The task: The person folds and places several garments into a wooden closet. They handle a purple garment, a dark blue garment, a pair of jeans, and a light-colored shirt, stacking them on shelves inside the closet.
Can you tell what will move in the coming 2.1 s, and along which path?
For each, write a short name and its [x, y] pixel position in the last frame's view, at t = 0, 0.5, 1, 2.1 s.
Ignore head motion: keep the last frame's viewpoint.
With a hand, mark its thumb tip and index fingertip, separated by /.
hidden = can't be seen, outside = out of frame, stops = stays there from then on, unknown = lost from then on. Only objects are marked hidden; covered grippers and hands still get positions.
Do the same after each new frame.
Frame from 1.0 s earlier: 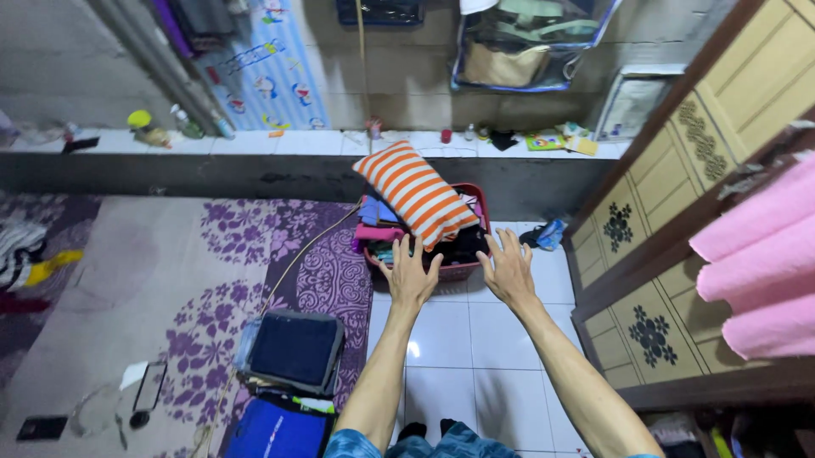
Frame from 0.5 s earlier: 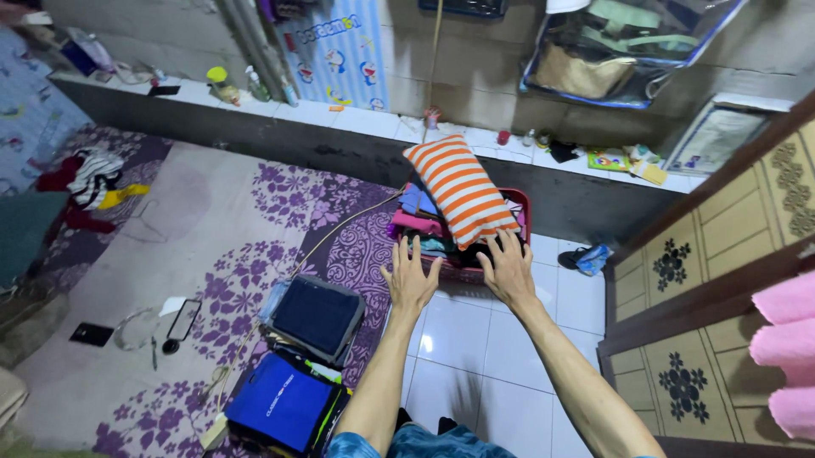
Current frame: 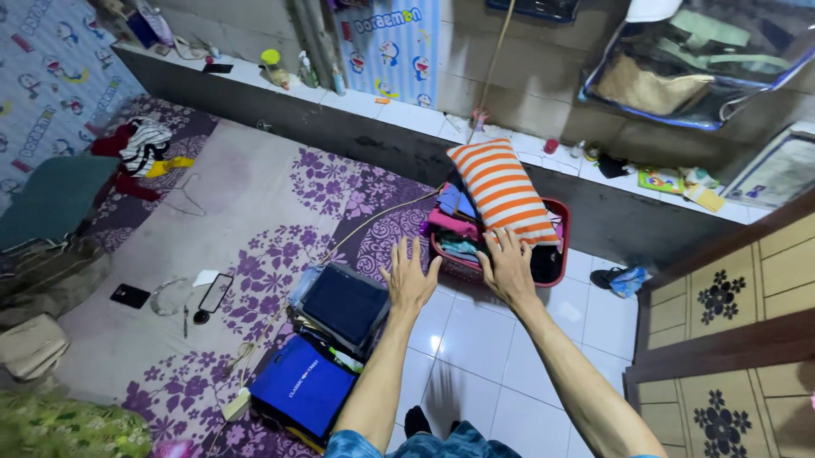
left hand: [439, 258]/[418, 241] [396, 264]/[378, 250] [361, 273]/[339, 263] [355, 310]/[333, 316]
right hand: [477, 252]/[483, 234] [437, 254]/[441, 235] [401, 254]/[404, 237] [385, 267]/[381, 255]

